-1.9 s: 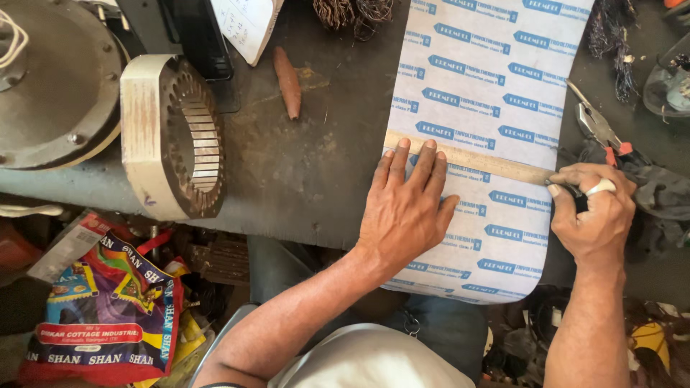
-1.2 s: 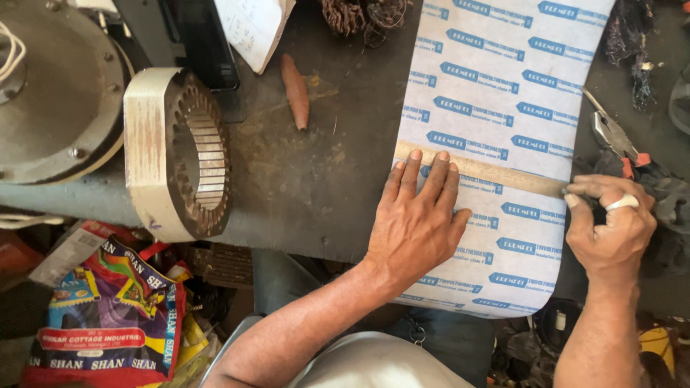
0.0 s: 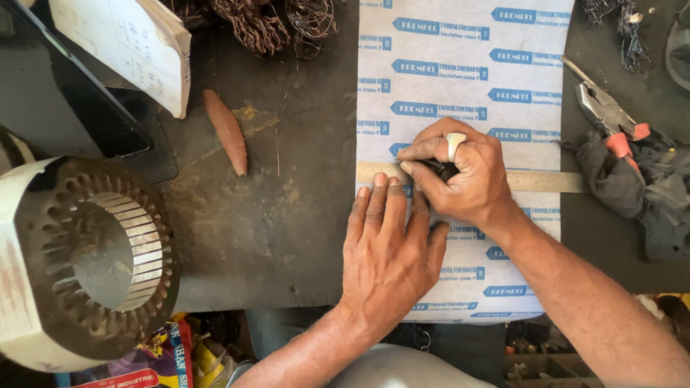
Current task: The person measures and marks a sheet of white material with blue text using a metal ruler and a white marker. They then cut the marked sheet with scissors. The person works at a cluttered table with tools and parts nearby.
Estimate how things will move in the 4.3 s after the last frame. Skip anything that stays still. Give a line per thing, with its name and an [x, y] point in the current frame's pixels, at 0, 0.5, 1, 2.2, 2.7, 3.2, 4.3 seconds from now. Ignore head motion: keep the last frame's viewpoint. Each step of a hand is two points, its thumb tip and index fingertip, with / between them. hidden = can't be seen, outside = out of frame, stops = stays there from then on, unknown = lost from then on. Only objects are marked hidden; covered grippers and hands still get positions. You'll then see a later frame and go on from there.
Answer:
metal ruler: [480, 178] [477, 177] [478, 177] [460, 193] [452, 251] [380, 245] [393, 254]
small dark marker pen: [429, 166] [430, 166] [424, 164] [452, 157] [505, 227] hidden [537, 308]
left hand: [441, 228]/[418, 194] [439, 225]/[416, 192] [438, 225]/[415, 194] [429, 232]/[410, 193] [429, 211]/[418, 196] [388, 104]/[396, 77] [398, 249]/[392, 208]
right hand: [406, 164]/[405, 154] [405, 162]/[403, 152] [401, 162]/[397, 152] [436, 156]/[437, 152] [490, 227]/[494, 219] [395, 298]/[390, 293] [521, 297]/[523, 288]

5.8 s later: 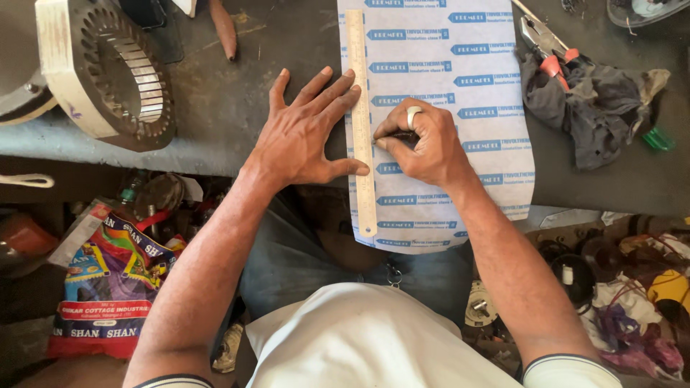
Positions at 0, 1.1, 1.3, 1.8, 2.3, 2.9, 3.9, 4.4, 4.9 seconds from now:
metal ruler: [361, 121] [365, 125] [365, 123] [364, 122] [363, 124] [368, 128] [372, 137] [423, 114] [421, 112]
white sheet with blue text: [437, 97] [437, 97] [437, 97] [437, 97] [437, 97] [437, 97] [437, 97] [421, 77] [419, 90]
small dark marker pen: [399, 136] [401, 139] [401, 138] [395, 128] [385, 31] [397, 95] hidden hidden hidden
left hand: [368, 177]/[353, 89] [372, 176]/[356, 85] [373, 177]/[355, 85] [373, 176]/[356, 86] [373, 175]/[354, 87] [376, 180]/[360, 91] [368, 258]/[323, 227] [335, 216]/[336, 210] [357, 219]/[351, 208]
right hand: [384, 143]/[381, 136] [387, 145]/[385, 137] [386, 144]/[385, 138] [385, 132]/[385, 126] [377, 35]/[372, 33] [385, 91]/[392, 91] [384, 195]/[375, 180] [438, 181]/[438, 178] [433, 168]/[440, 167]

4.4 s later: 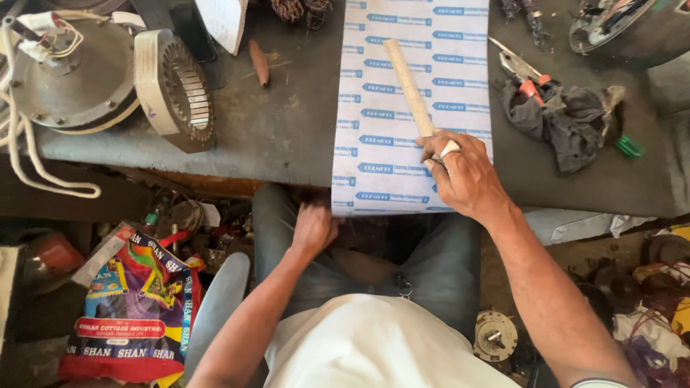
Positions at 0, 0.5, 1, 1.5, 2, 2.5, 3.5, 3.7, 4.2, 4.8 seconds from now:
metal ruler: [416, 106] [414, 102] [399, 107] [409, 108] [412, 103] [415, 106] [405, 90] [405, 91] [405, 88] [402, 81]
white sheet with blue text: [415, 92] [415, 103] [403, 101] [407, 87] [405, 105] [410, 102] stops
small dark marker pen: hidden hidden hidden hidden hidden hidden [436, 124] [435, 124] [435, 121] [429, 110]
left hand: [341, 216]/[342, 211] [361, 218]/[355, 209] [332, 200]/[311, 187] [390, 121]/[377, 88] [385, 136]/[364, 95] [390, 134]/[369, 95] [378, 132]/[361, 95] stops
right hand: [432, 164]/[432, 160] [426, 150]/[432, 147] [440, 148]/[433, 145] [451, 143]/[446, 137] [460, 128]/[461, 120] [510, 109]/[514, 105] [432, 125]/[423, 104] [431, 125]/[425, 111] [429, 122]/[427, 117] [414, 109]/[415, 103]

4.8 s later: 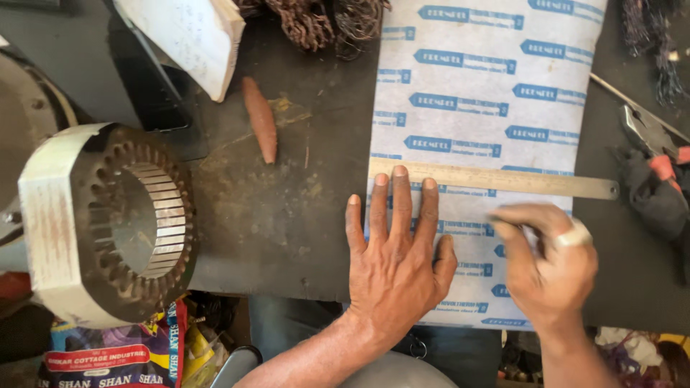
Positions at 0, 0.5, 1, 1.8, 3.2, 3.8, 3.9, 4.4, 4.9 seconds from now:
metal ruler: [494, 180] [497, 177] [491, 176] [493, 175] [483, 232] [396, 246] [394, 249] [390, 256] [396, 255]
small dark marker pen: [526, 231] [443, 161] [436, 160] [432, 164] [471, 208] [422, 352] [417, 345] [430, 340] [443, 280]
left hand: [446, 243]/[427, 184] [447, 241]/[426, 189] [446, 243]/[423, 192] [446, 242]/[425, 202] [436, 235]/[410, 193] [420, 200]/[405, 167] [417, 207]/[400, 181] [391, 294]/[397, 191] [397, 293]/[400, 188]
right hand: [501, 217]/[504, 210] [423, 155]/[422, 148] [415, 159]/[416, 149] [411, 161]/[409, 153] [459, 208]/[467, 204] [416, 350]/[411, 345] [409, 346]/[403, 342] [423, 339]/[414, 320] [429, 274]/[429, 275]

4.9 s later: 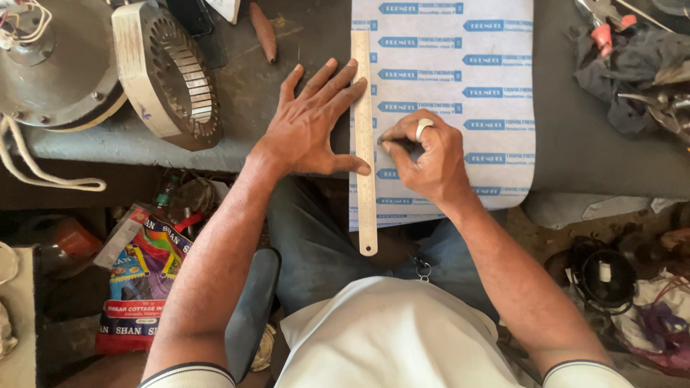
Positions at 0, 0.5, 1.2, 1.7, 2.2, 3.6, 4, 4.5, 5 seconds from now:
metal ruler: [364, 141] [362, 135] [360, 132] [359, 133] [361, 133] [446, 112] [450, 131] [447, 136] [445, 103]
white sheet with blue text: [443, 92] [443, 92] [443, 92] [443, 92] [443, 92] [431, 79] [436, 78] [426, 97] [439, 64]
small dark marker pen: [401, 144] [396, 142] [392, 138] [391, 140] [391, 104] hidden hidden hidden hidden
left hand: [369, 178]/[361, 79] [367, 175]/[358, 76] [364, 166]/[357, 66] [363, 168]/[358, 68] [363, 168]/[359, 69] [356, 199]/[311, 183] [353, 221]/[353, 196] [349, 221]/[343, 210] [419, 131]/[400, 85]
right hand: [389, 142]/[387, 139] [380, 144]/[378, 136] [379, 140]/[377, 131] [379, 142]/[376, 132] [379, 103]/[378, 97] [485, 192]/[482, 184] [505, 200]/[500, 195] [525, 202]/[517, 200] [531, 140]/[526, 140]

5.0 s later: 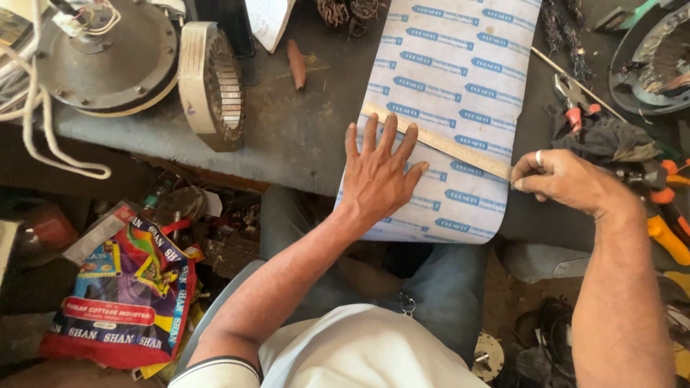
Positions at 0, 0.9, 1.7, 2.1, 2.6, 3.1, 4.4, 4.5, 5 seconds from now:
metal ruler: [447, 145] [450, 120] [448, 115] [449, 114] [449, 113] [447, 101] stops
small dark marker pen: hidden [499, 158] [510, 159] [512, 160] [511, 159] [488, 132] [409, 90] stops
left hand: [424, 165]/[413, 124] [412, 156]/[398, 106] [409, 157]/[400, 107] [411, 154]/[400, 106] [410, 154]/[400, 104] [411, 154]/[402, 106] [411, 150]/[400, 111] [410, 149]/[400, 111] [412, 150]/[403, 117]
right hand: [517, 188]/[513, 188] [491, 157]/[492, 147] [501, 150]/[504, 151] [502, 150]/[507, 153] [501, 149]/[507, 154] [480, 127]/[483, 120] [395, 91]/[394, 81] stops

